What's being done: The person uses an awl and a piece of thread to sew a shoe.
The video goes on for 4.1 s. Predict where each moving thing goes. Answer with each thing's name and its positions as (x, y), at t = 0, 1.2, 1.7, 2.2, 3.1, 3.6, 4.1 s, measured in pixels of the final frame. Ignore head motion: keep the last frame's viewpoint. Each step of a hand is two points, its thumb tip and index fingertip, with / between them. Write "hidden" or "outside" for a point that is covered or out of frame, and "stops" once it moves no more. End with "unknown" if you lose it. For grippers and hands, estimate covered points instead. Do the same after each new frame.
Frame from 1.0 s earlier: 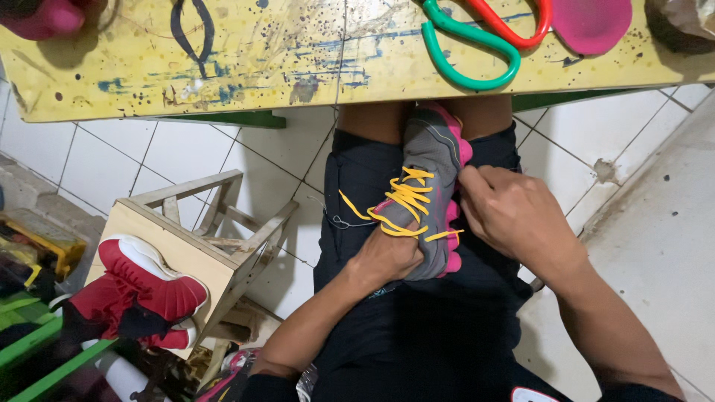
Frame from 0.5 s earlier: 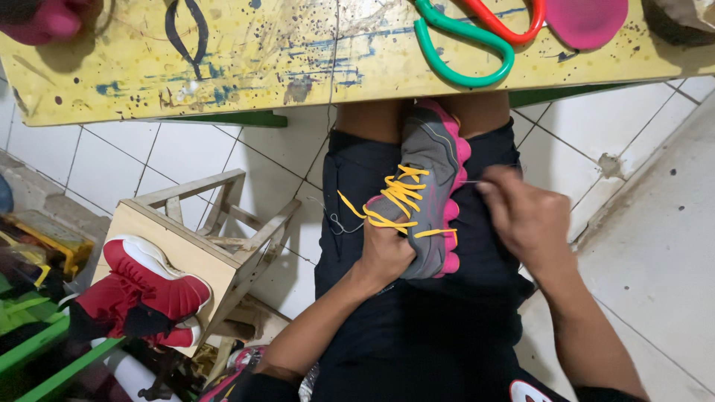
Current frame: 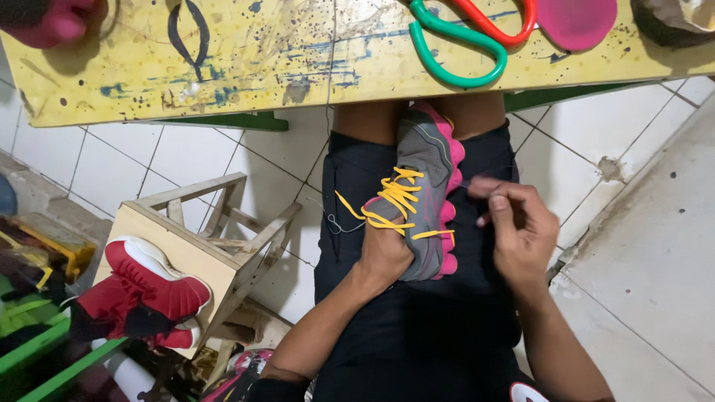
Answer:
dark-handled awl: hidden hidden hidden hidden (464, 203) (466, 203) (495, 208)
left hand: (432, 214)/(431, 211) (416, 223)/(417, 218) (299, 249)/(308, 260) (388, 238)/(390, 259) (359, 219)/(359, 232) (360, 214)/(362, 225) (367, 211)/(368, 222)
right hand: (497, 193)/(488, 200) (444, 206)/(463, 165) (439, 204)/(458, 223) (445, 202)/(455, 176) (441, 195)/(445, 193) (442, 198)/(452, 195) (458, 206)/(460, 188)

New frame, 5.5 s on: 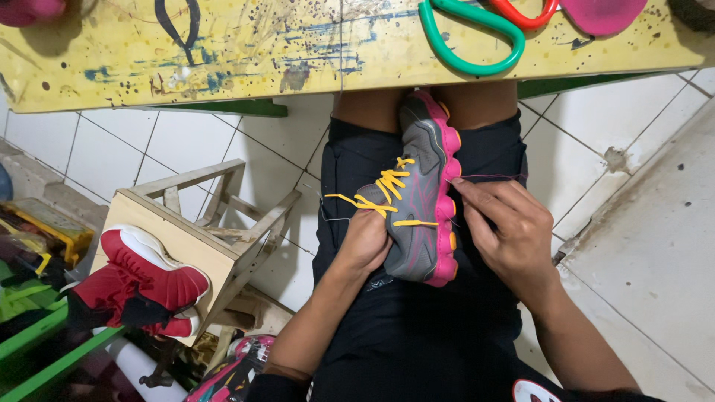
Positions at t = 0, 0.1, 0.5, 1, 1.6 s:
left hand: (374, 206)/(377, 213) (375, 206)/(378, 213) (374, 203)/(377, 211) (408, 206)/(414, 215) (417, 207)/(425, 214)

